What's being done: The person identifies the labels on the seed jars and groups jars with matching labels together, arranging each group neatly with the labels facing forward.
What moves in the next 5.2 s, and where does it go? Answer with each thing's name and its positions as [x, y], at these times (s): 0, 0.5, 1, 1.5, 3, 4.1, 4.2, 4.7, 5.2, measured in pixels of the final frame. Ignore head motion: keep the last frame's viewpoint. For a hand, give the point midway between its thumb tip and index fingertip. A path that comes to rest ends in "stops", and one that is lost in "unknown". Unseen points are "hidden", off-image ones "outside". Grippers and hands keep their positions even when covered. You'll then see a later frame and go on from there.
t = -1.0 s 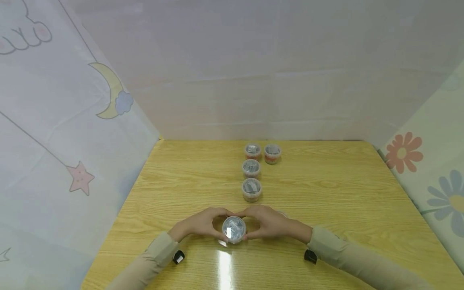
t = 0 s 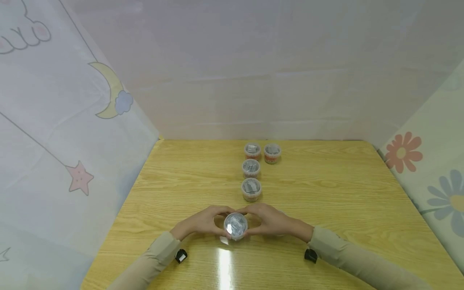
clear lidded seed jar with purple label: [236, 226] [237, 223] [240, 220] [242, 219] [247, 214] [251, 208] [250, 208] [252, 206] [254, 204]
left hand: [239, 227] [241, 223] [244, 220] [246, 218] [250, 213] [254, 206] [254, 206] [255, 204] [256, 201]
right hand: [245, 225] [246, 221] [249, 219] [252, 217] [255, 212] [259, 206] [259, 206] [261, 204] [263, 202]

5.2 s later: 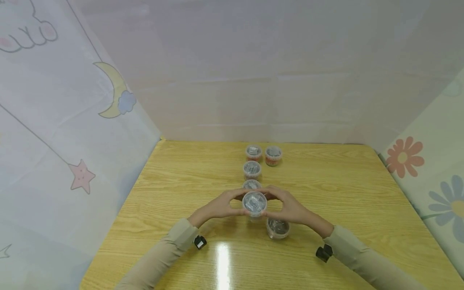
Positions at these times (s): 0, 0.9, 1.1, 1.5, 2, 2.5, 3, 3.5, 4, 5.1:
clear lidded seed jar with purple label: [254, 205] [257, 198] [257, 197] [257, 192] [258, 191] [259, 186] [260, 182] [260, 180] stops
left hand: [257, 203] [260, 195] [260, 193] [258, 187] [260, 184] [261, 185] [260, 182] [260, 180] [261, 178] [263, 177]
right hand: [264, 204] [267, 195] [268, 193] [268, 191] [268, 190] [269, 186] [270, 183] [272, 181] [272, 179] [275, 178]

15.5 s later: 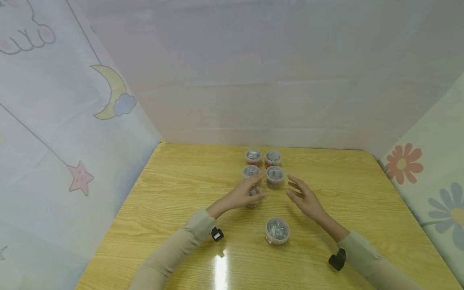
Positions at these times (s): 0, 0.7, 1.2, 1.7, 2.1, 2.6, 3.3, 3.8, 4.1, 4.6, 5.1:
left hand: [271, 184] [272, 191] [274, 198] [274, 202] [274, 206] [275, 210] [277, 219] [278, 224] [278, 227] stops
right hand: [294, 185] [294, 188] [293, 193] [291, 198] [290, 202] [291, 207] [289, 216] [289, 221] [288, 224] [288, 228] [288, 229]

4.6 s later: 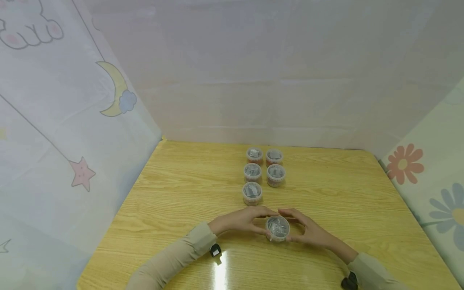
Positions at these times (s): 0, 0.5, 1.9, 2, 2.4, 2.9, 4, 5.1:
clear lidded seed jar: [278, 229] [277, 228] [275, 227] [275, 226] [274, 224] [272, 222] [269, 218] [267, 215]
left hand: [279, 227] [279, 226] [276, 224] [276, 223] [275, 222] [273, 219] [270, 214] [267, 210]
right hand: [289, 226] [288, 227] [285, 226] [285, 225] [283, 222] [282, 220] [279, 216] [277, 212]

